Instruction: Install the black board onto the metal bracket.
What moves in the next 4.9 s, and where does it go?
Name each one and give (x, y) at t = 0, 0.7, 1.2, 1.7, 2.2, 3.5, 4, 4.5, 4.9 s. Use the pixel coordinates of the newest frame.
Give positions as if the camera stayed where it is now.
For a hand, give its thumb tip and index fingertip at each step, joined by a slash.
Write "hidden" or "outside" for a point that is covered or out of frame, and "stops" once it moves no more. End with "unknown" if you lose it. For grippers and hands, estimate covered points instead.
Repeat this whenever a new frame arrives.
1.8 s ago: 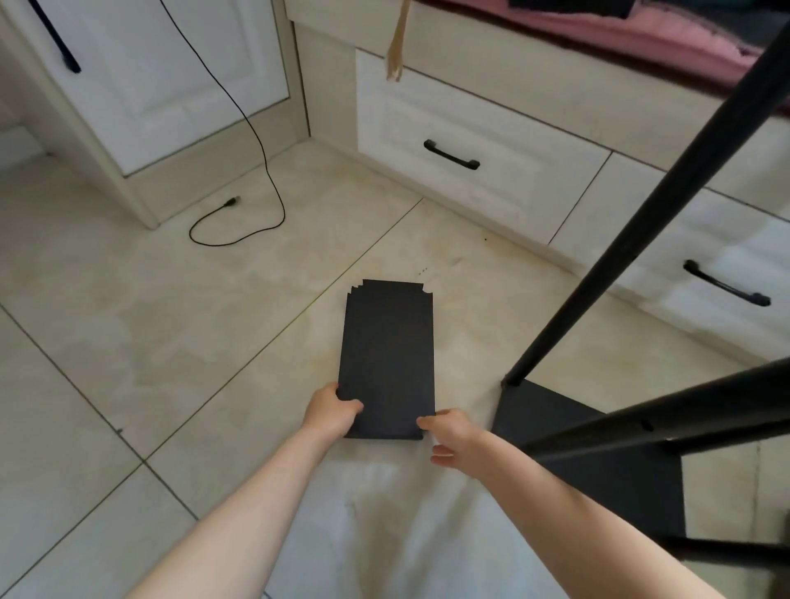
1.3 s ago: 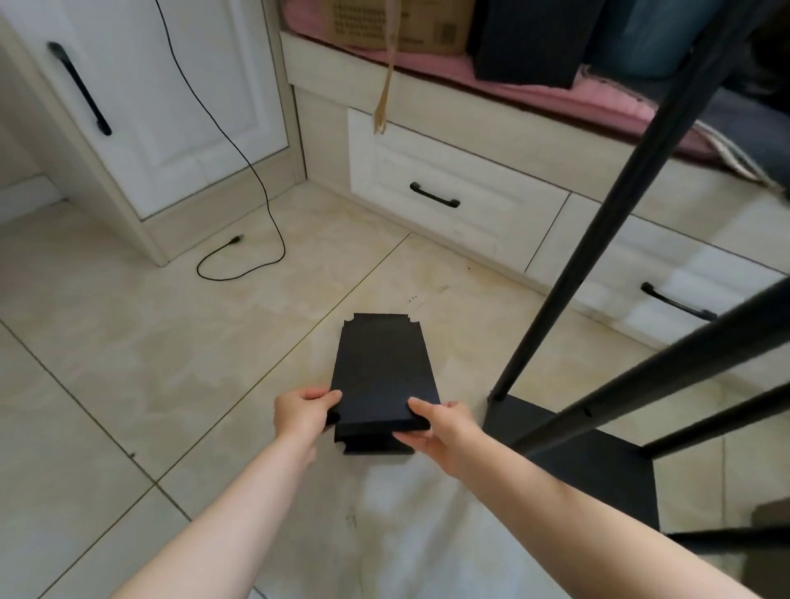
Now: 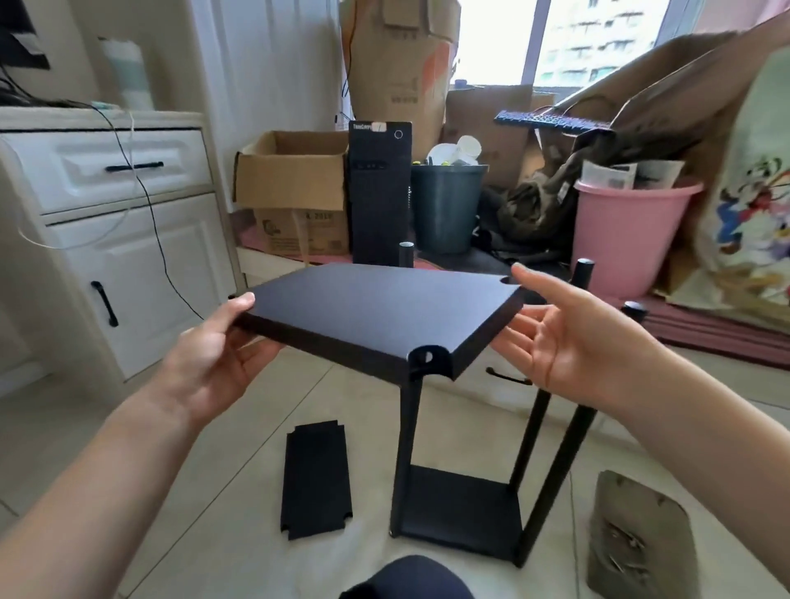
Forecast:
black notched shelf board: (383, 314) (506, 240) (511, 257) (519, 274) (522, 282) (524, 298) (513, 326) (506, 352) (502, 369)
left hand: (252, 296)/(264, 303) (394, 226)/(402, 237) (416, 243)/(420, 250) (431, 263)/(436, 276) (444, 285)/(439, 292) (445, 295)/(437, 292) (442, 332)/(426, 314) (439, 378)/(429, 343) (430, 405)/(428, 358)
right hand: (504, 273)/(473, 296) (623, 256)/(624, 259) (616, 272)/(606, 273) (618, 285)/(612, 288) (621, 290)/(612, 292) (619, 305)/(604, 303) (608, 337)/(610, 336) (596, 361)/(591, 360) (589, 380)/(585, 381)

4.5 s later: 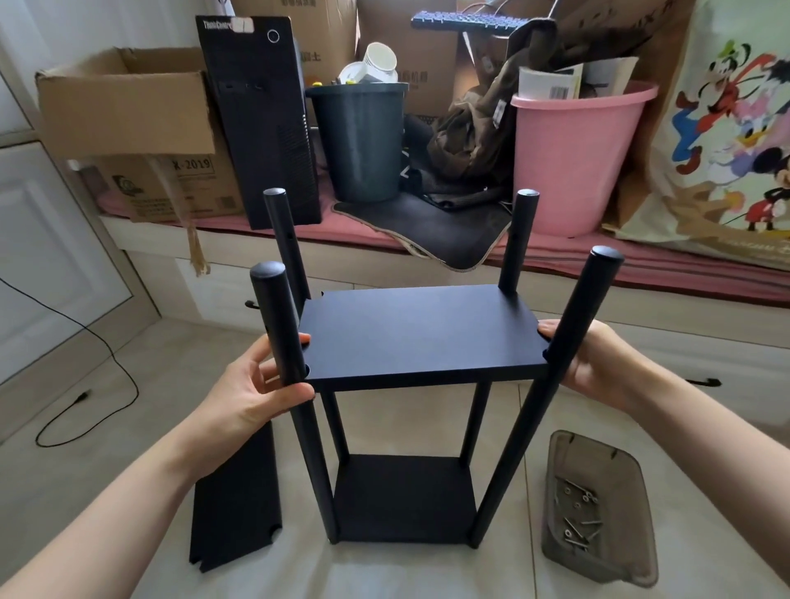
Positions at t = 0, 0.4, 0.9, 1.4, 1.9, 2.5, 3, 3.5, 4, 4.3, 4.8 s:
black notched shelf board: (420, 333) (418, 355) (416, 371) (413, 371) (415, 379) (414, 381) (414, 391) (411, 395) (411, 402) (412, 393) (415, 387)
left hand: (315, 394)/(310, 335) (314, 427)/(314, 356) (306, 428)/(313, 371) (330, 324)/(325, 322) (339, 355)/(329, 328) (333, 358)/(330, 341) (342, 377)/(333, 343) (337, 376)/(319, 338) (336, 380)/(317, 341) (340, 364)/(328, 325) (296, 444)/(300, 435)
right hand: (537, 327)/(531, 327) (530, 351)/(524, 354) (522, 365)/(507, 364) (520, 365)/(505, 366) (517, 376)/(502, 375) (516, 384)/(506, 380) (513, 393)/(501, 387) (513, 397)/(500, 395) (515, 408)/(501, 404) (511, 411)/(501, 416) (511, 413)/(502, 414)

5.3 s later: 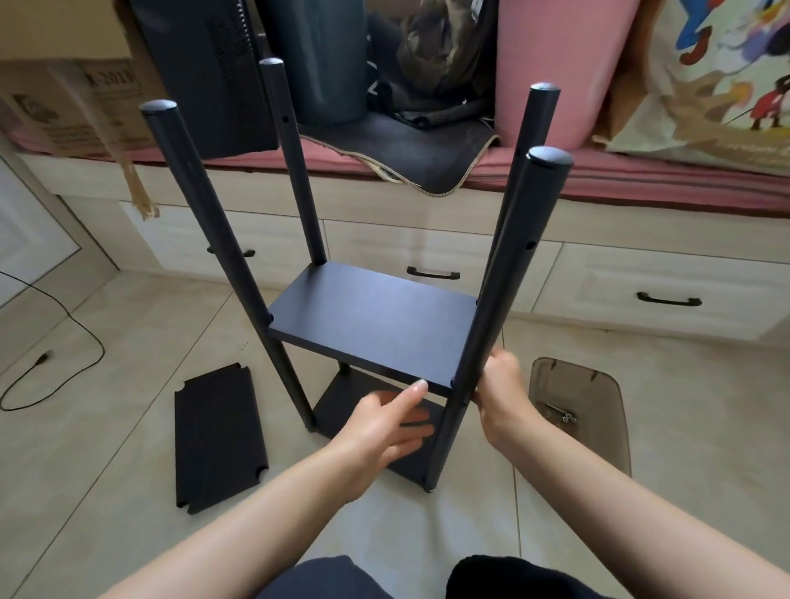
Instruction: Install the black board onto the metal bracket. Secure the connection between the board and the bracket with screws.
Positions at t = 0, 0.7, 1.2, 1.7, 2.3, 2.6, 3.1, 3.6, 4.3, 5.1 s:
black notched shelf board: (377, 322) (387, 315) (388, 311) (401, 304) (414, 303) (418, 308) (424, 322) (417, 331) (400, 329) (379, 327)
black four-post metal bracket: (377, 319) (389, 316) (393, 310) (418, 301) (440, 302) (443, 309) (453, 326) (441, 337) (411, 335) (375, 344)
translucent gray plastic hardware box: (580, 420) (580, 420) (580, 420) (580, 420) (578, 422) (543, 457) (520, 491) stops
silver screw: hidden hidden hidden hidden hidden hidden hidden hidden (479, 434) (464, 426)
left hand: (430, 387)/(418, 398) (408, 376)/(370, 343) (452, 422)/(436, 355) (462, 406)/(446, 360) (482, 397)/(462, 351) (483, 401)/(465, 354) (489, 414)/(470, 364) (487, 419)/(465, 367) (455, 405)/(464, 365) (435, 379)/(399, 363)
right hand: (466, 342)/(451, 347) (451, 363)/(453, 367) (450, 361)/(458, 361) (511, 356)/(498, 357) (534, 462)/(531, 452) (508, 515)/(499, 496) (516, 496)/(514, 505) (519, 512)/(509, 498) (482, 443)/(478, 451) (472, 439)/(468, 450)

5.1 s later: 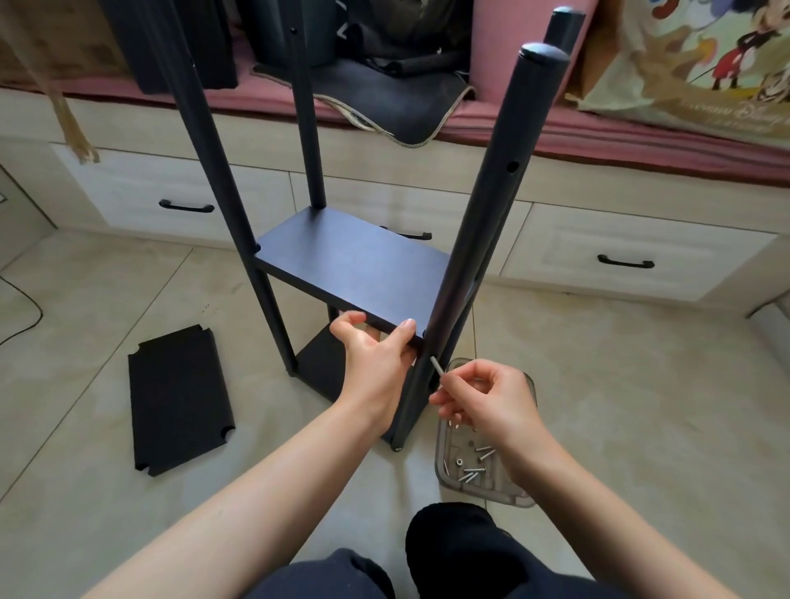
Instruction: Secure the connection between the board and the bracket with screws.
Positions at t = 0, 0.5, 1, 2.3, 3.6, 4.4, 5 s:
black notched shelf board: (352, 269) (354, 269) (367, 279) (346, 284) stops
silver screw: (437, 366) (446, 365) (470, 369) (454, 367) stops
left hand: (409, 322)/(372, 306) (396, 306)/(386, 293) (426, 322)/(414, 303) (411, 328)/(400, 309) (407, 325)/(399, 307) stops
right hand: (445, 377)/(441, 388) (451, 377)/(445, 386) (476, 382)/(474, 390) (456, 368)/(467, 379) (456, 377)/(461, 370) (456, 376)/(464, 378) (462, 372)/(464, 376)

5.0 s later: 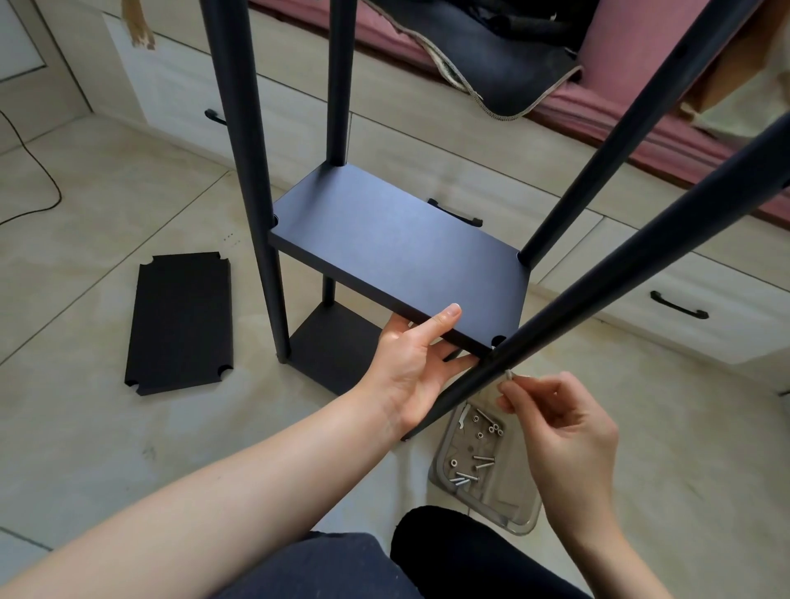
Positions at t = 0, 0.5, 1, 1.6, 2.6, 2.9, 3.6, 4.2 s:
black notched shelf board: (400, 252) (398, 253) (399, 251) (400, 242) (386, 241) (399, 242) (397, 239) (406, 240)
black four-post metal bracket: (401, 252) (401, 252) (401, 252) (401, 252) (389, 240) (397, 240) (393, 238) (402, 239)
silver screw: (509, 375) (506, 366) (505, 368) (504, 364) (453, 368) (444, 368) (446, 362) (444, 361)
left hand: (461, 312)/(451, 288) (460, 313)/(451, 290) (460, 322)/(454, 296) (456, 318)/(455, 293) (391, 311)/(328, 256) (452, 390)/(442, 294) (458, 378)/(436, 288) (448, 374)/(438, 293)
right hand: (508, 385)/(514, 391) (506, 374)/(512, 375) (501, 378)/(510, 375) (498, 369)/(513, 370) (450, 366)/(453, 306) (443, 378)/(444, 318) (485, 282)/(463, 295) (481, 292)/(475, 283)

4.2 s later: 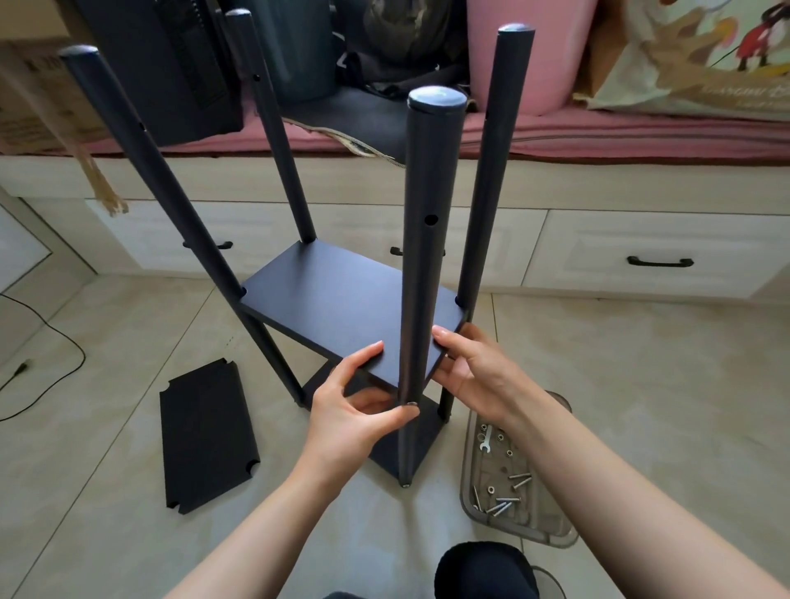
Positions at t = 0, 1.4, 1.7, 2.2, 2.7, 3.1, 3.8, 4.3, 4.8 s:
black notched shelf board: (348, 309) (360, 313) (363, 315) (359, 315) (351, 320) (305, 336) (67, 377) outside outside
black four-post metal bracket: (349, 306) (357, 311) (359, 312) (357, 312) (352, 317) (310, 333) (118, 373) (61, 484) (40, 548)
silver screw: (411, 404) (410, 403) (413, 403) (414, 403) (412, 411) (381, 405) (120, 392) outside outside
small silver nut: hidden hidden hidden (469, 422) hidden hidden hidden (26, 410) outside
left hand: (419, 414)/(387, 345) (412, 414)/(391, 352) (417, 412)/(392, 350) (425, 412)/(392, 347) (422, 418)/(389, 356) (391, 416)/(344, 359) (114, 409)/(104, 374) outside outside
right hand: (429, 330)/(428, 321) (507, 483)/(495, 476) (507, 475)/(497, 469) (472, 419)/(463, 422) (464, 345)/(446, 341) (440, 316)/(418, 321) (178, 283)/(161, 297) (25, 407)/(24, 425) outside

